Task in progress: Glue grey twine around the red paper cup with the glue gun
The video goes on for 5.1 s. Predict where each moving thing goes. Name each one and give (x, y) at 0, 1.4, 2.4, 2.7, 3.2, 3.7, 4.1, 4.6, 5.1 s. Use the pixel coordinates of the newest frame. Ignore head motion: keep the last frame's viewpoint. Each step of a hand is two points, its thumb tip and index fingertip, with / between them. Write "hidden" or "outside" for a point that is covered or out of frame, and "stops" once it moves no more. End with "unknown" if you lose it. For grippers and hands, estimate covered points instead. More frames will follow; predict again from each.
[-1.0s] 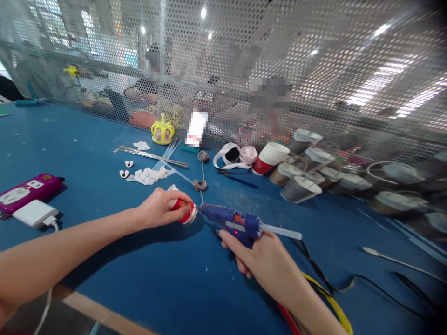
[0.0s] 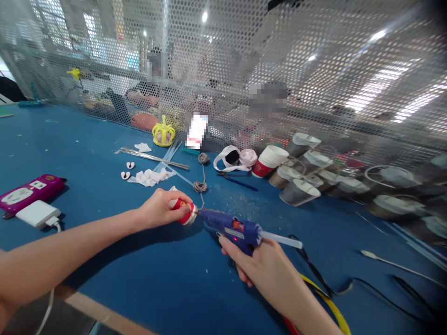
red paper cup: (184, 209) (193, 219) (193, 228) (195, 231) (195, 229) (193, 225) (192, 223) (192, 223) (192, 216)
blue hot glue gun: (233, 228) (248, 199) (253, 206) (255, 209) stops
grey twine: (200, 188) (200, 188) (206, 193) (210, 196) stops
left hand: (185, 208)/(190, 207) (194, 230)/(201, 226) (197, 225)/(202, 216) (196, 229)/(204, 221) (193, 230)/(203, 223) (193, 226)/(201, 219) (194, 220)/(200, 213) (195, 219)/(200, 212) (193, 212)/(197, 204)
right hand: (221, 236)/(227, 256) (243, 199)/(257, 212) (224, 191)/(221, 201) (219, 193)/(218, 204) (210, 199)/(209, 210) (203, 204)/(206, 216) (198, 207)/(206, 219) (198, 211)/(205, 219) (205, 211)/(210, 224)

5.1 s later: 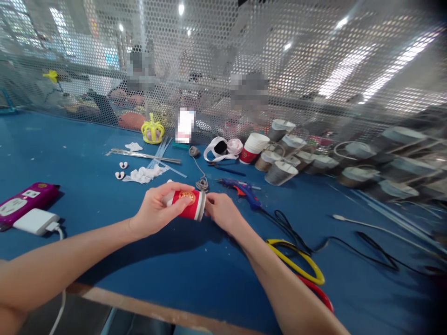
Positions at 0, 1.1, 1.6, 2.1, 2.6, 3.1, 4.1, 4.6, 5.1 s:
red paper cup: (188, 203) (190, 209) (195, 226) (192, 214) (192, 213) (188, 208) (181, 202) stops
blue hot glue gun: (242, 188) (242, 188) (242, 188) (242, 188) (242, 188) (242, 190) (232, 209) (227, 217) (226, 222)
grey twine: (203, 184) (201, 185) (193, 179) (207, 170) (207, 170) (202, 167) stops
left hand: (189, 199)/(192, 192) (193, 198)/(195, 196) (200, 218)/(203, 216) (196, 204)/(199, 202) (197, 206)/(201, 203) (193, 199)/(194, 200) (185, 194)/(186, 196) stops
right hand: (200, 199)/(206, 210) (212, 197)/(211, 207) (202, 153)/(194, 164) (202, 163)/(205, 169) (204, 183)/(185, 199) (248, 181)/(247, 183) (219, 220)/(222, 229) (219, 222)/(218, 227) (217, 229)/(221, 231)

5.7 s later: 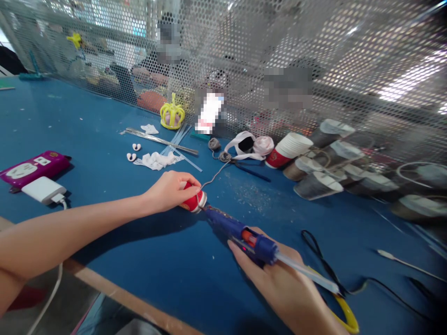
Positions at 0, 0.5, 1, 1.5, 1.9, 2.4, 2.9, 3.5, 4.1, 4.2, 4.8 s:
blue hot glue gun: (244, 236) (249, 231) (249, 232) (252, 231) (250, 233) (249, 234) (251, 232) (252, 224) (251, 224) (248, 221) (251, 232)
left hand: (197, 188)/(199, 191) (196, 190)/(198, 192) (197, 191)/(200, 193) (199, 194)/(202, 195) (199, 193)/(201, 193) (198, 192)/(201, 193) (199, 194)/(202, 194) stops
right hand: (233, 242)/(236, 245) (237, 232)/(233, 236) (242, 233)/(235, 239) (239, 231)/(236, 237) (242, 232)/(236, 241) (241, 233)/(237, 244) (240, 232)/(239, 243) (242, 230)/(241, 245) (242, 233)/(235, 244) (241, 231)/(235, 240) (242, 232)/(236, 241)

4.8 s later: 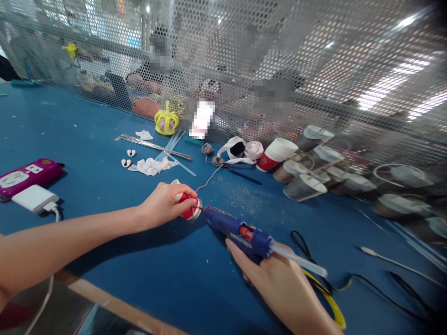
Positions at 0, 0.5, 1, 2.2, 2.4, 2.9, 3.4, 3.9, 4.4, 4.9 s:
red paper cup: (190, 205) (189, 206) (190, 206) (197, 206) (198, 209) (197, 210) (203, 226) (198, 225) (197, 226) (194, 225)
blue hot glue gun: (241, 234) (242, 229) (238, 221) (257, 190) (251, 193) (268, 205) stops
grey twine: (217, 167) (217, 167) (217, 167) (217, 167) (217, 167) (217, 167) (219, 171) (219, 177) stops
left hand: (193, 200)/(196, 201) (192, 204)/(198, 204) (192, 206)/(197, 205) (199, 216)/(206, 212) (200, 223)/(208, 219) (201, 225)/(210, 221) (205, 232)/(214, 220) (204, 223)/(209, 210) stops
right hand: (234, 234)/(228, 243) (238, 251)/(226, 240) (226, 227)/(235, 247) (257, 194)/(256, 207) (253, 195)/(260, 208) (218, 188)/(194, 210) (213, 204)/(209, 206) (228, 195)/(227, 203) (230, 195)/(228, 205) (233, 194)/(231, 205)

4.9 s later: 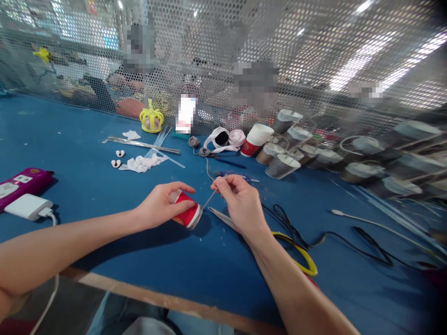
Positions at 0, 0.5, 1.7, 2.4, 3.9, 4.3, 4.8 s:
red paper cup: (186, 210) (190, 213) (189, 207) (189, 208) (187, 191) (188, 202) (188, 204)
grey twine: (207, 166) (208, 166) (208, 165) (207, 162) (206, 158) (206, 159) (198, 157)
left hand: (194, 204)/(195, 195) (193, 210)/(198, 200) (190, 202)/(195, 196) (190, 202)/(195, 196) (190, 190)/(194, 177) (191, 198)/(197, 193) (192, 197)/(196, 197)
right hand: (216, 177)/(216, 188) (211, 180)/(211, 190) (197, 189)/(203, 202) (194, 190)/(202, 202) (196, 194)/(204, 202) (210, 178)/(194, 185) (192, 154)/(194, 172)

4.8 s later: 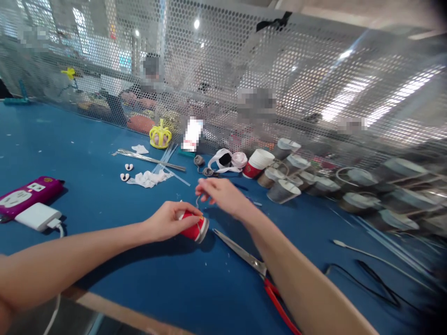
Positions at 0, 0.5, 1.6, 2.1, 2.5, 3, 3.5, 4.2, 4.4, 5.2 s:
red paper cup: (193, 225) (185, 209) stops
blue hot glue gun: (244, 204) (242, 203) (235, 229) (233, 234) (233, 235) (232, 238) (233, 236) (234, 235) (234, 234) (232, 229)
left hand: (198, 218)/(202, 218) (188, 199)/(190, 203) (190, 203)/(192, 206) (190, 203)/(192, 206) (189, 204)/(192, 206) (188, 203)/(192, 206) (189, 204)/(192, 206) stops
right hand: (201, 176)/(201, 192) (246, 213)/(251, 211) (227, 230)/(223, 235) (223, 239)/(224, 244) (223, 242)/(226, 246) (222, 243)/(228, 252) (224, 240)/(228, 249) (225, 240)/(226, 247) (225, 239)/(225, 245) (222, 233)/(225, 241)

